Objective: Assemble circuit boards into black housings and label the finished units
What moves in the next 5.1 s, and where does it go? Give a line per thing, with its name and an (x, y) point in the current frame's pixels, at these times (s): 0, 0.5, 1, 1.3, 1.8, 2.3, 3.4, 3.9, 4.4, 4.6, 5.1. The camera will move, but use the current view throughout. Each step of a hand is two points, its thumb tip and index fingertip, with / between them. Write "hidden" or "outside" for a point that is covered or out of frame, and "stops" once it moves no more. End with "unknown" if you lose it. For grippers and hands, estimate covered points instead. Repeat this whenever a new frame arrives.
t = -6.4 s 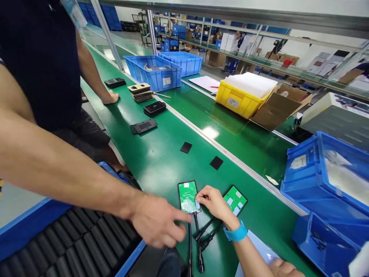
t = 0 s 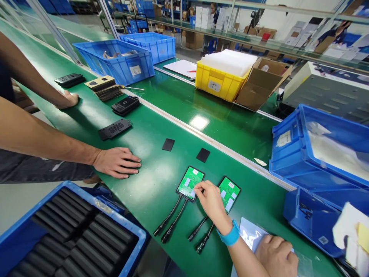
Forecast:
right hand: (197, 189)/(194, 192) (204, 188)/(197, 187) (272, 242)/(261, 238) outside outside outside (205, 181)/(203, 185) (202, 177)/(200, 180) (201, 178)/(200, 180) (200, 179)/(200, 181) (286, 221)/(276, 217)

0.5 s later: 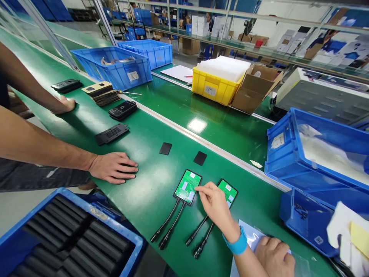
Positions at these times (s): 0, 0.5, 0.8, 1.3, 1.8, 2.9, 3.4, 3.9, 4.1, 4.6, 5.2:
right hand: (202, 191)/(194, 190) (268, 244)/(258, 240) outside outside outside (203, 184)/(200, 189) (199, 180)/(197, 183) (198, 181)/(197, 184) (198, 182)/(197, 184) (281, 222)/(272, 219) outside

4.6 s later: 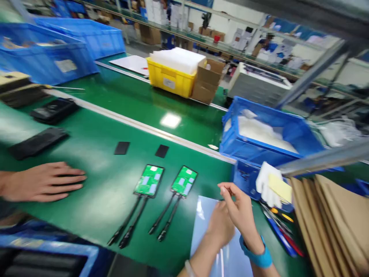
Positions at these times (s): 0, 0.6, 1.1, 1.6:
blue craft knife: (277, 233) (275, 235) (261, 244) (255, 233)
left hand: (243, 216)/(242, 209) (234, 214)/(238, 210) stops
right hand: (223, 187)/(219, 188) (278, 238)/(276, 236) (265, 248)/(256, 236) (262, 236)/(251, 228)

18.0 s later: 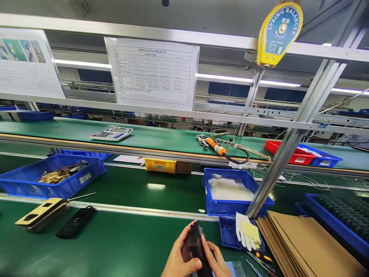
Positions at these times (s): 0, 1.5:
black circuit board housing with two cables: (197, 248) (199, 261)
left hand: (196, 264)/(195, 224) (192, 266)/(192, 249)

